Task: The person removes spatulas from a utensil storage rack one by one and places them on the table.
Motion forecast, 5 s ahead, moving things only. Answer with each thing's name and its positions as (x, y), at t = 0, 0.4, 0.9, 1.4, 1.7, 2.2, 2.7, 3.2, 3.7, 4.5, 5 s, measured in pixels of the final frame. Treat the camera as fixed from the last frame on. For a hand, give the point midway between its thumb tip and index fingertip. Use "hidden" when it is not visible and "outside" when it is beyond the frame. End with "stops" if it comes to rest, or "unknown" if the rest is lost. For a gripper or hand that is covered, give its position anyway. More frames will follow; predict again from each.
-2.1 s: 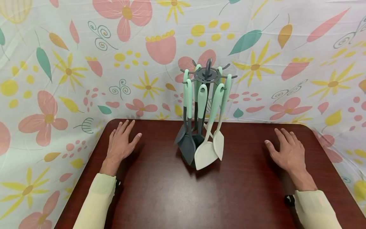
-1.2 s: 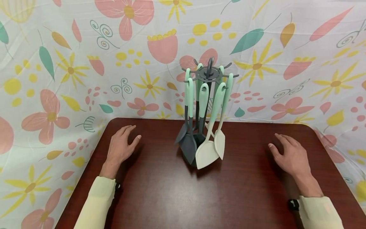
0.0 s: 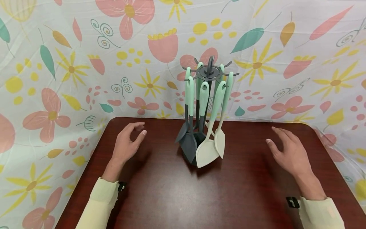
left hand: (151, 128) (157, 126) (163, 124) (172, 121) (176, 120) (185, 118) (193, 117) (196, 114) (200, 112) (204, 110) (203, 110)
right hand: (277, 133) (274, 128) (269, 123) (262, 118) (257, 115) (249, 113) (244, 113) (240, 113) (235, 113) (230, 113) (230, 114)

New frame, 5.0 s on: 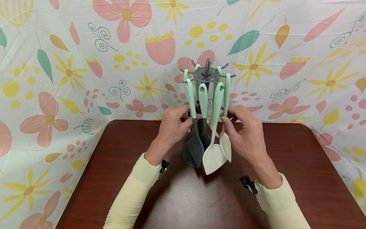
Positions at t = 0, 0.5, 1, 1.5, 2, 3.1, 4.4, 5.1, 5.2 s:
cream spatula with mint green handle: (225, 118) (224, 119) (223, 118) (225, 118) (226, 117) (235, 120) (244, 134) (244, 141) (244, 142)
right hand: (228, 115) (227, 114) (226, 115) (227, 114) (229, 114) (238, 117) (249, 128) (248, 132) (248, 132)

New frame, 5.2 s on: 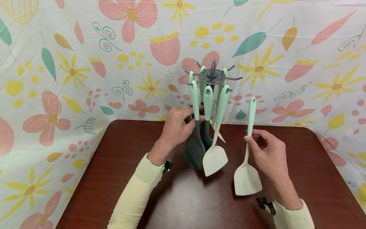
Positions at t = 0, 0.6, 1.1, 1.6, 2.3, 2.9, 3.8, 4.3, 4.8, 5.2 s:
cream spatula with mint green handle: (248, 145) (248, 151) (248, 155) (247, 156) (244, 159) (243, 161) (243, 163) stops
right hand: (252, 135) (252, 141) (252, 145) (251, 145) (249, 149) (247, 150) (248, 152) (248, 154) stops

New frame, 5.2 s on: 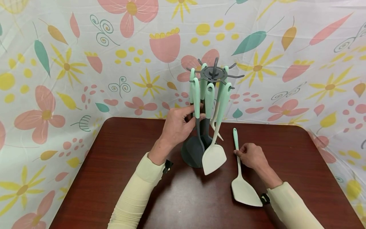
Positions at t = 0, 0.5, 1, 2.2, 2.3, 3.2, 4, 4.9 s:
right hand: (244, 155) (244, 154) (244, 154) (243, 131) (242, 130) (235, 115) (227, 108) (222, 110)

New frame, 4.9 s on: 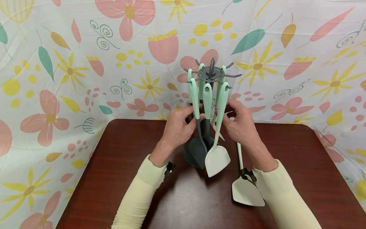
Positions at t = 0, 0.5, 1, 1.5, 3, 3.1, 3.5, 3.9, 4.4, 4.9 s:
cream spatula with mint green handle: (216, 111) (216, 110) (217, 110) (217, 110) (232, 107) (234, 108) (241, 111) (249, 114) (254, 120) (258, 127)
right hand: (222, 110) (223, 109) (222, 107) (224, 106) (237, 108) (239, 110) (246, 113) (253, 116) (258, 120) (264, 125)

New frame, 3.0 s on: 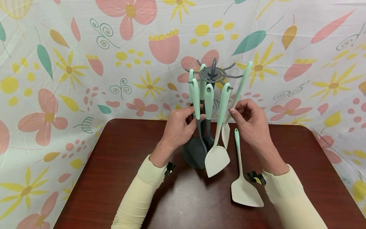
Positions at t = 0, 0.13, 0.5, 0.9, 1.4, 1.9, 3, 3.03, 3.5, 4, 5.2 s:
cream spatula with mint green handle: (233, 107) (235, 109) (241, 112) (249, 115) (254, 120) (258, 127) (262, 143) (262, 144) (262, 150) (267, 155) (265, 166)
right hand: (237, 109) (239, 110) (246, 113) (253, 117) (258, 121) (264, 126) (268, 140) (268, 140) (269, 145) (272, 149) (269, 160)

